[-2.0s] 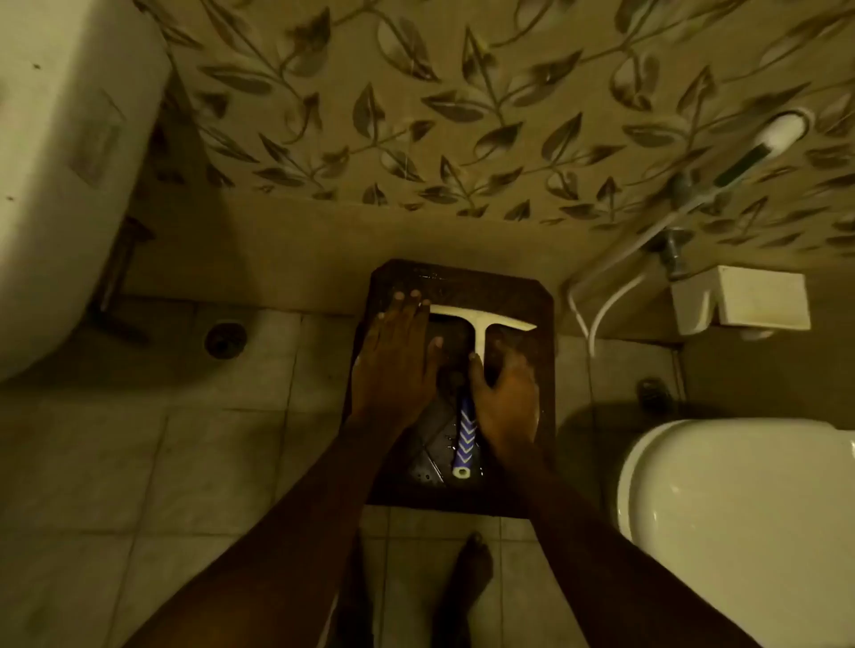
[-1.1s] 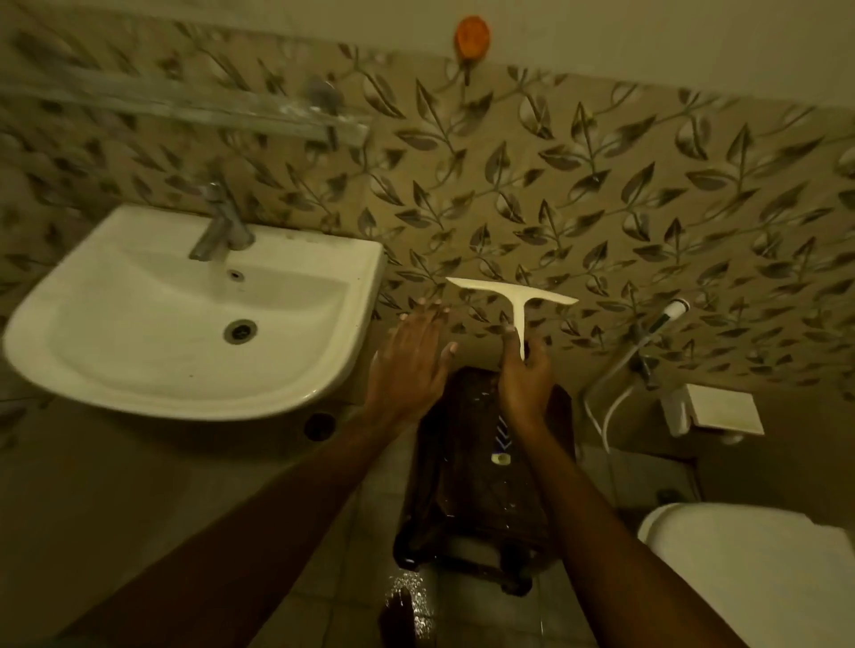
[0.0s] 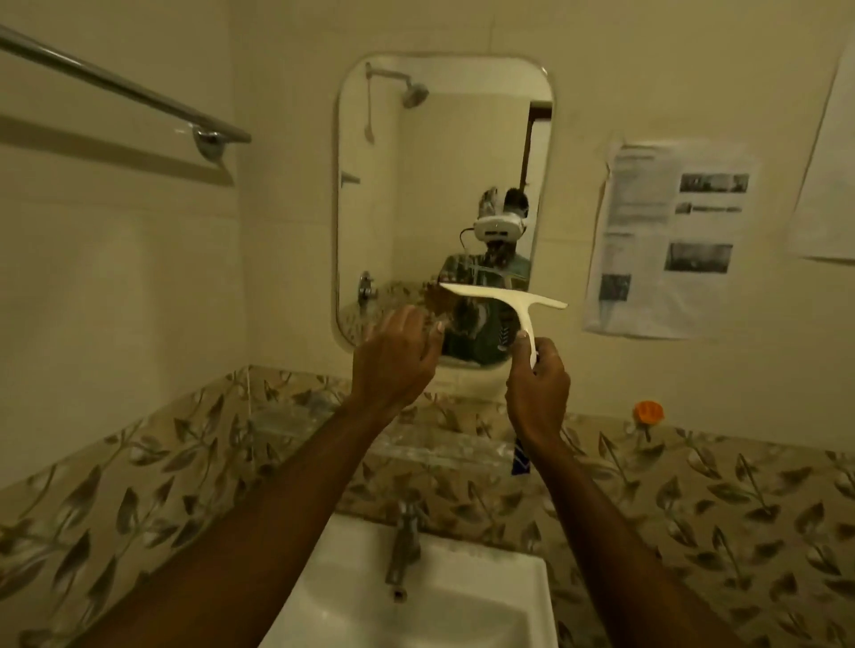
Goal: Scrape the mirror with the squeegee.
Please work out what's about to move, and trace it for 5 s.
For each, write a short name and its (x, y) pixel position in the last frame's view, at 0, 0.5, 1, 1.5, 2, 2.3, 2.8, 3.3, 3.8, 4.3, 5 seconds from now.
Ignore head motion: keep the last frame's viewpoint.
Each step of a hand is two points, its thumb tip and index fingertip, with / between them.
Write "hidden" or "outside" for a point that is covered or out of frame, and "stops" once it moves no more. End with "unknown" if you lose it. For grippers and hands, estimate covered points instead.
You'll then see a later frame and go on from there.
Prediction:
white squeegee with blue patterned handle: (530, 349) (524, 208) (522, 126) (524, 124) (530, 147) (518, 168) (533, 132) (518, 183) (501, 278) (511, 288) (506, 348)
left hand: (434, 326)/(422, 324) (403, 204)/(390, 192) (359, 143)/(341, 142) (330, 130)/(339, 156) (330, 131)/(337, 164) (329, 130)/(339, 165) (330, 134)/(338, 169) (330, 139)/(339, 175) (333, 154)/(337, 188) (334, 186)/(336, 218) (334, 203)/(336, 232)
right hand: (525, 334)/(513, 354) (517, 193)/(513, 201) (513, 94)/(522, 107) (510, 95)/(524, 105) (518, 110)/(526, 130) (508, 148)/(510, 164) (521, 91)/(521, 125) (513, 150)/(508, 182) (492, 266)/(491, 282) (501, 273)/(501, 288) (498, 333)/(499, 346)

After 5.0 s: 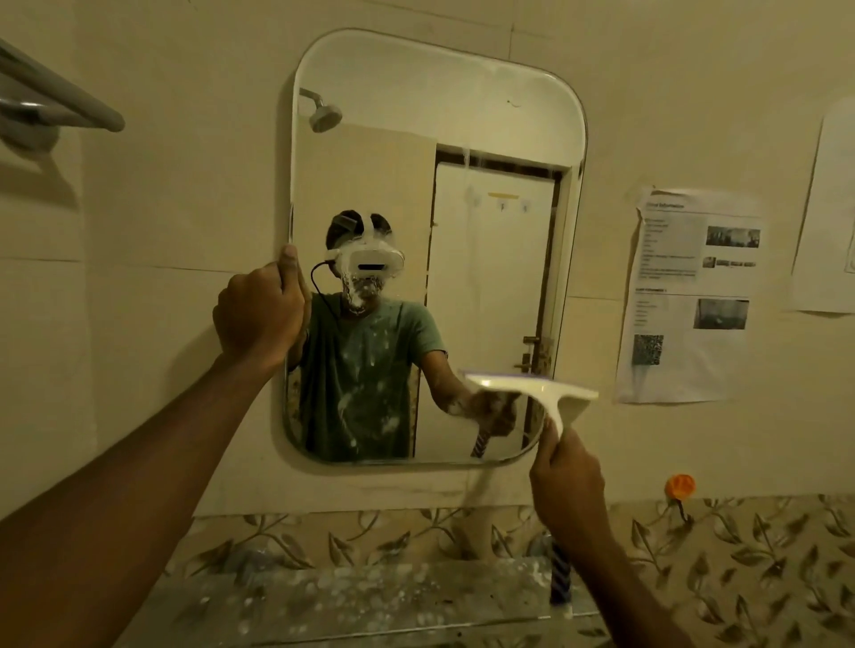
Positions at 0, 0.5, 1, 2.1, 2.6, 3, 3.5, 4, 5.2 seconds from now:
white squeegee with blue patterned handle: (558, 444) (563, 412) (573, 410) (549, 429) (541, 170) (508, 174) (523, 129) (509, 241) (485, 306)
left hand: (289, 241)/(281, 285) (286, 249)/(280, 287) (286, 249)/(280, 282) (286, 237)/(275, 281) (272, 92)/(275, 140) (285, 72)/(284, 121) (287, 74)/(285, 121) (284, 85)/(288, 142) (287, 107)/(289, 160)
right hand: (544, 424)/(537, 437) (555, 384)/(543, 410) (566, 378)/(553, 405) (538, 401)/(524, 417) (534, 117)/(522, 150) (491, 135)/(490, 158) (515, 67)/(496, 126) (497, 196)/(486, 238) (474, 285)/(465, 309)

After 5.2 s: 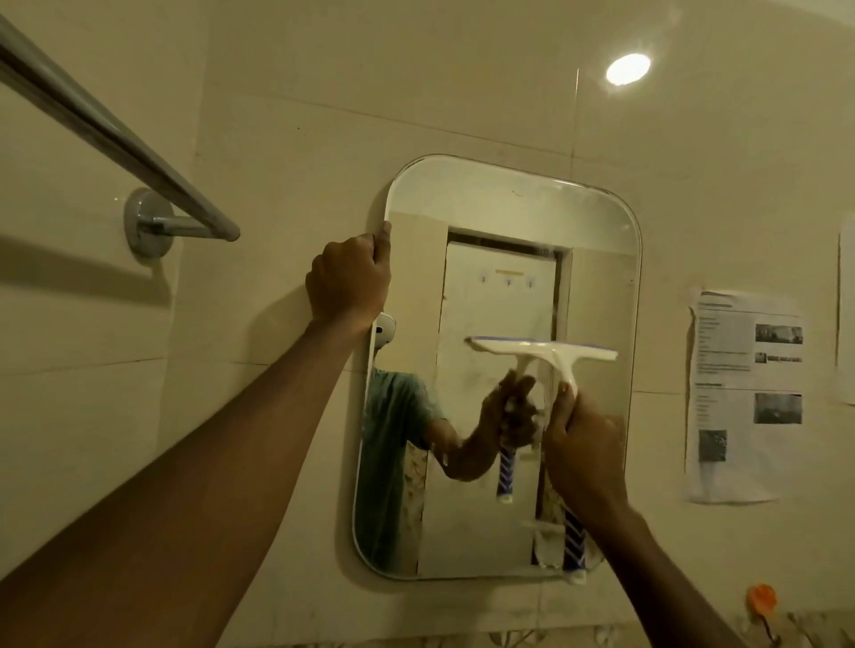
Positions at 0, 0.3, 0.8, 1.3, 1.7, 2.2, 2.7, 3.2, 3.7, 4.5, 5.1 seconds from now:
white squeegee with blue patterned handle: (570, 408) (600, 268) (570, 430) (568, 472) (587, 398) (582, 550) (576, 616) (580, 579) (579, 371) (522, 351) (525, 380)
left hand: (385, 220)/(374, 262) (386, 219)/(373, 264) (385, 232)/(370, 274) (380, 267)/(365, 309) (380, 304)/(362, 335) (376, 350)/(355, 386) (372, 374)/(354, 418) (376, 378)/(356, 412) (378, 300)/(347, 346) (373, 215)/(372, 259) (370, 219)/(370, 262)
right hand: (560, 387)/(546, 409) (595, 220)/(575, 257) (557, 405)/(542, 431) (557, 462)/(544, 482) (579, 366)/(561, 397) (569, 520)/(553, 547) (564, 594)/(552, 613) (568, 558)/(554, 584) (578, 332)/(555, 369) (514, 323)/(500, 347) (513, 357)/(499, 382)

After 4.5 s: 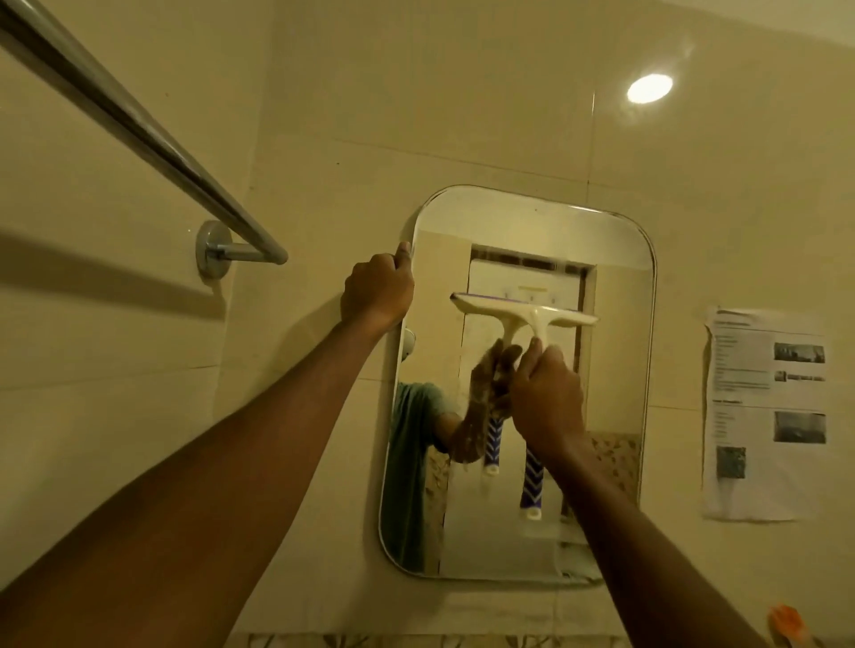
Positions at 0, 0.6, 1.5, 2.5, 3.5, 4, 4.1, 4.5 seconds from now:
white squeegee with blue patterned handle: (538, 366) (541, 393) (563, 571) outside (561, 424) (530, 276) (522, 314) (520, 434)
left hand: (402, 240)/(400, 279) (400, 244)/(399, 282) (391, 305)/(389, 332) (381, 371)/(379, 396) (391, 268)/(395, 310) (390, 246)/(404, 295) (386, 245)/(404, 297) (395, 262)/(406, 299)
right hand: (530, 339)/(518, 361) (529, 371)/(516, 394) (556, 555)/(545, 576) (590, 647)/outside (553, 388)/(535, 420) (523, 233)/(508, 266) (507, 287)/(501, 307) (506, 405)/(493, 429)

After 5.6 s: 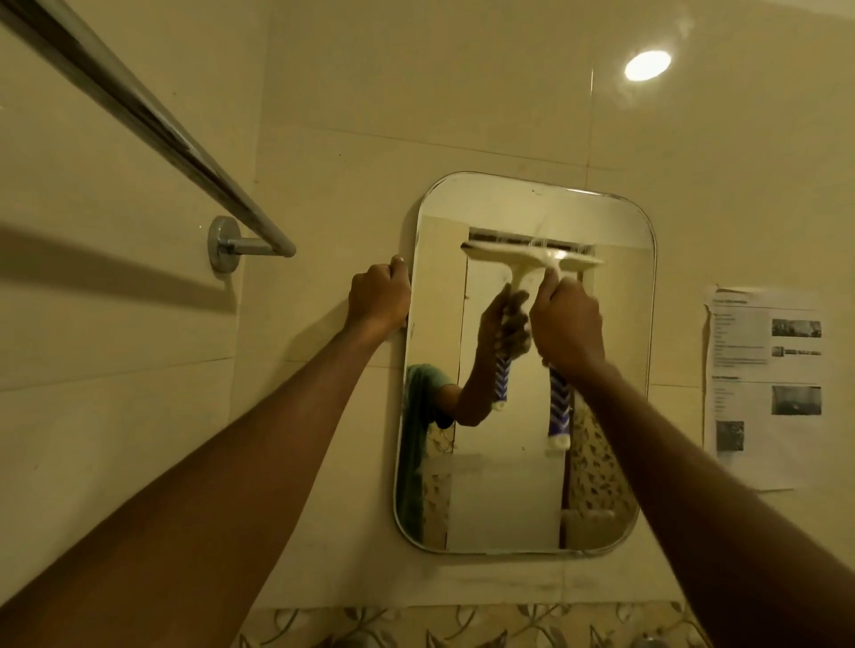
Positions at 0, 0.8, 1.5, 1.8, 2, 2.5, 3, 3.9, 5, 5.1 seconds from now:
white squeegee with blue patterned handle: (556, 305) (508, 296) (498, 427) (483, 557) (484, 562) (481, 581) (482, 594) (493, 550) (485, 579) (482, 598)
left hand: (399, 252)/(409, 289) (380, 247)/(413, 294) (393, 303)/(404, 333) (390, 311)/(397, 338) (389, 335)/(393, 357) (389, 350)/(394, 376) (388, 352)/(396, 381) (384, 402)/(395, 436) stops
right hand: (549, 269)/(534, 301) (499, 259)/(489, 285) (486, 404)/(475, 420) (469, 549)/(467, 566) (472, 546)/(467, 574) (467, 574)/(459, 586) (470, 579)/(463, 597) (484, 533)/(471, 556) (476, 558)/(464, 588) (473, 577)/(462, 606)

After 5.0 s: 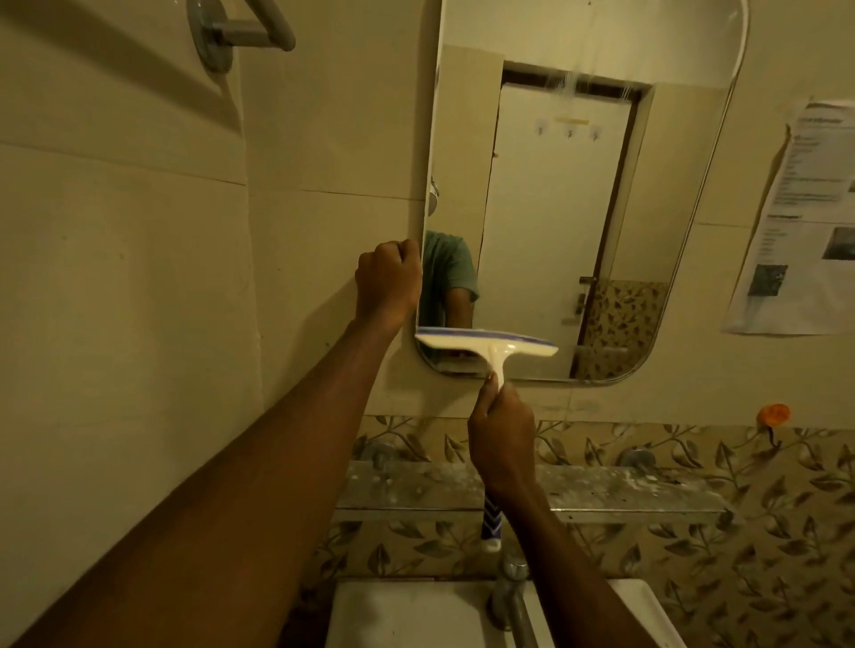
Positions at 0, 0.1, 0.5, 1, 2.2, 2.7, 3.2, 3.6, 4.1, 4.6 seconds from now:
white squeegee with blue patterned handle: (498, 393) (495, 408) (495, 453) (488, 426) (558, 239) (491, 357) (616, 356) (560, 336) (506, 312) (620, 324)
left hand: (403, 237)/(419, 272) (403, 237)/(417, 271) (404, 236)/(418, 271) (403, 236)/(418, 269) (431, 132)/(438, 179) (411, 219)/(426, 248) (405, 220)/(423, 248) (399, 230)/(419, 255) (403, 229)/(425, 255) (406, 219)/(422, 246)
right hand: (491, 377)/(480, 400) (488, 392)/(477, 414) (489, 428)/(476, 453) (480, 411)/(471, 429) (544, 236)/(534, 224) (473, 354)/(478, 357) (602, 353)/(589, 353) (553, 318)/(544, 310) (494, 292)/(499, 306) (617, 300)/(615, 314)

